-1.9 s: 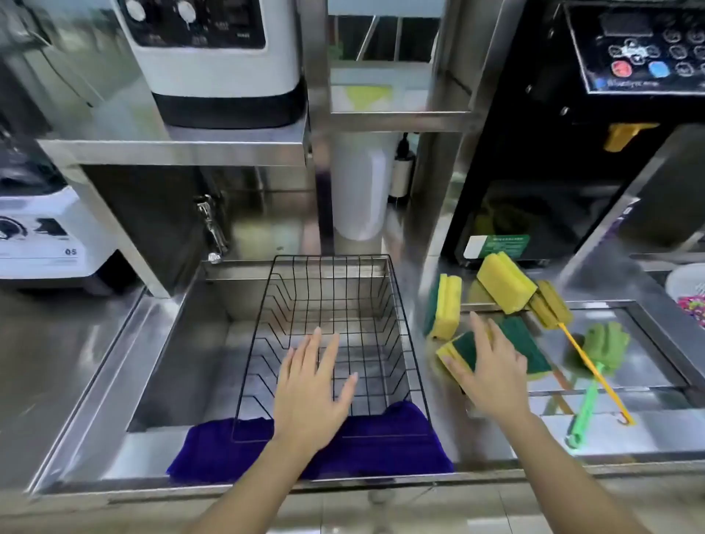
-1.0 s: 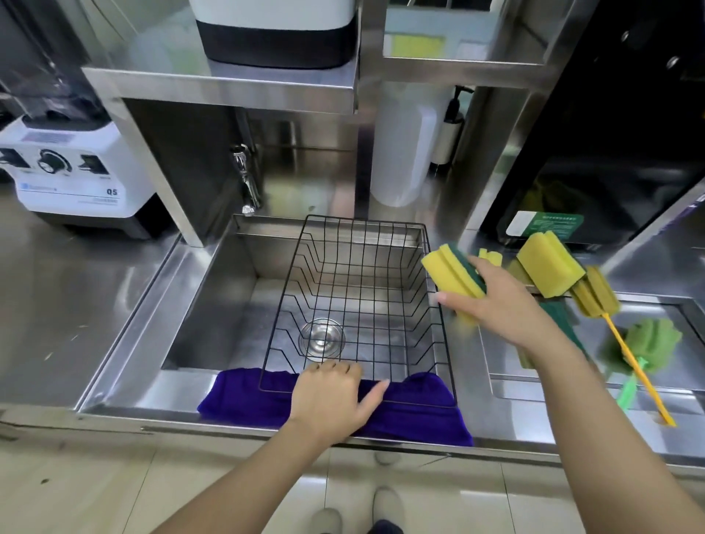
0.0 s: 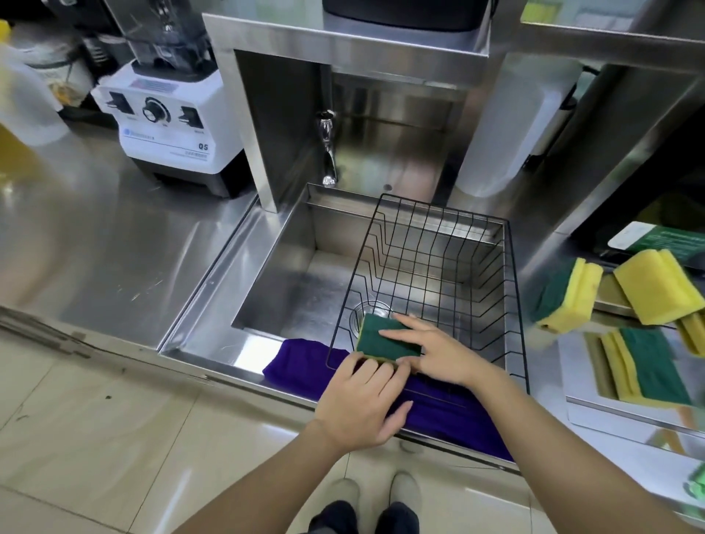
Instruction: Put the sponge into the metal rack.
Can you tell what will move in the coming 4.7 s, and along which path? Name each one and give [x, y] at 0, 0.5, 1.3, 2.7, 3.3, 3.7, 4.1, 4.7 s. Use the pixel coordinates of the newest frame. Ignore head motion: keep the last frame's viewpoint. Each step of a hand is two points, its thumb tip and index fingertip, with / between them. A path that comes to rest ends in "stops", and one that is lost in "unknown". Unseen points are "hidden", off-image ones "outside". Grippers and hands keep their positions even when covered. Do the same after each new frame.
yellow and green sponge: [569, 294] [569, 294] [578, 277] [397, 304] stops
yellow and green sponge: [647, 366] [647, 366] [647, 366] [647, 366] [647, 366] [632, 359] [637, 316] [454, 246]
left hand: [407, 397]/[400, 361] [451, 421]/[451, 386] [458, 406]/[447, 394] [414, 400]/[410, 378] [475, 431]/[483, 395] [481, 421]/[482, 401] [469, 411]/[469, 380] [398, 382]/[392, 367]
right hand: [395, 358]/[377, 327] [460, 315]/[453, 296] [575, 281]/[607, 260] [417, 308]/[418, 294] [567, 291]/[562, 281] [616, 384]/[664, 371] [612, 335]/[664, 328] [448, 271]/[476, 246]

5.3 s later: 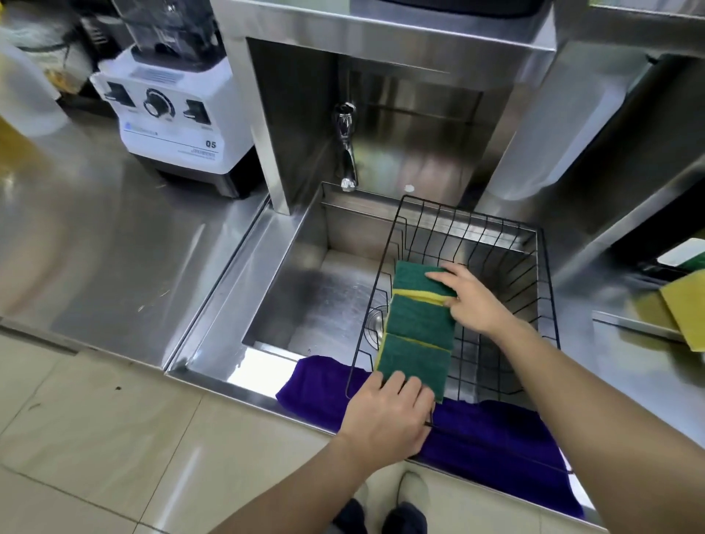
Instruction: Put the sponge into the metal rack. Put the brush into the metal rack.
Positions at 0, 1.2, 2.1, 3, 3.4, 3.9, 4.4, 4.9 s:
yellow and green sponge: [687, 308] [699, 292] [657, 247] [474, 236] [434, 245] [432, 251] stops
left hand: [423, 412]/[415, 400] [540, 442]/[528, 412] [524, 438]/[505, 420] [438, 401]/[418, 398] [445, 410]/[420, 400] [451, 423]/[419, 403] [466, 435]/[430, 413] [576, 473]/[548, 427]
right hand: [451, 301]/[427, 271] [704, 321]/outside [661, 285]/outside [483, 253]/[501, 236] [443, 256]/[461, 231] [443, 254]/[462, 254] [538, 278]/[538, 273] outside

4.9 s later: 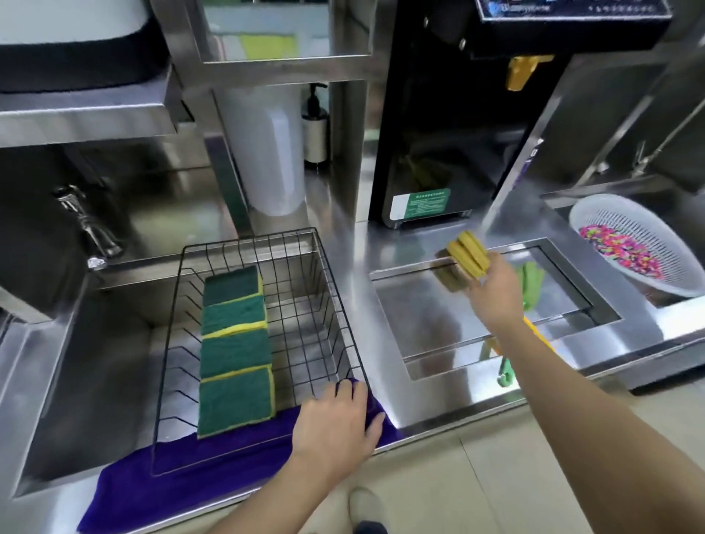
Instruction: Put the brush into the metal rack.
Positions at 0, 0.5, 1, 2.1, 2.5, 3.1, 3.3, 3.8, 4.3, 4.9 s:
yellow sponge brush with orange handle: [485, 275] [485, 275] [437, 263] [280, 331] stops
green sponge brush: [524, 308] [524, 308] [524, 308] [524, 308] [524, 308] [524, 308] [513, 318] [425, 258] [312, 296] [303, 312]
left hand: [382, 406]/[361, 382] [378, 407]/[359, 383] [359, 409]/[341, 383] [320, 438]/[304, 419] [352, 431]/[331, 401] [381, 403]/[365, 382] [381, 403]/[362, 382] [362, 408]/[344, 378] [339, 411]/[319, 388] [347, 417]/[333, 387]
right hand: [470, 279]/[484, 259] [488, 306]/[507, 298] [432, 269]/[435, 285] [281, 339]/[288, 331] [289, 319]/[291, 312] [493, 322]/[520, 306] [499, 343]/[519, 327] [418, 282]/[428, 274] [312, 319]/[325, 294] [304, 326]/[311, 327]

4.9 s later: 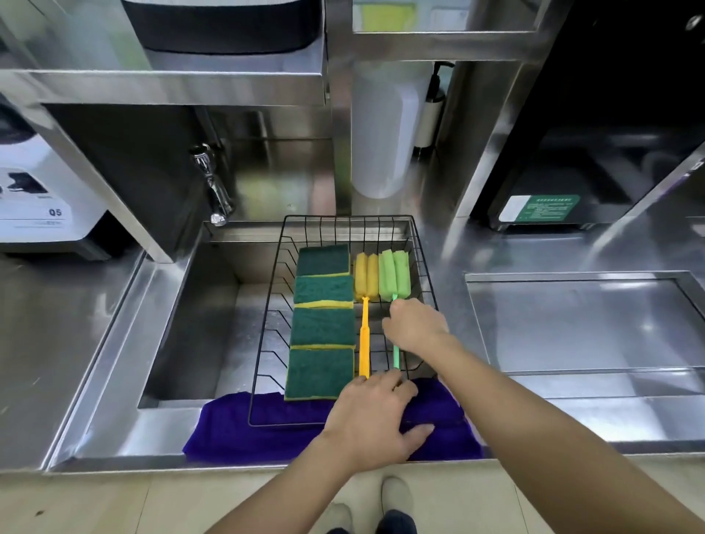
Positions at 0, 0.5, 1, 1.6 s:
green sponge brush: [395, 303] [394, 315] stops
left hand: [433, 421]/[416, 385] [380, 295]/[373, 249] [383, 294]/[366, 251] [379, 290]/[374, 246]
right hand: [393, 316]/[396, 318] [387, 291]/[391, 248] [384, 291]/[385, 243] [379, 295]/[376, 249]

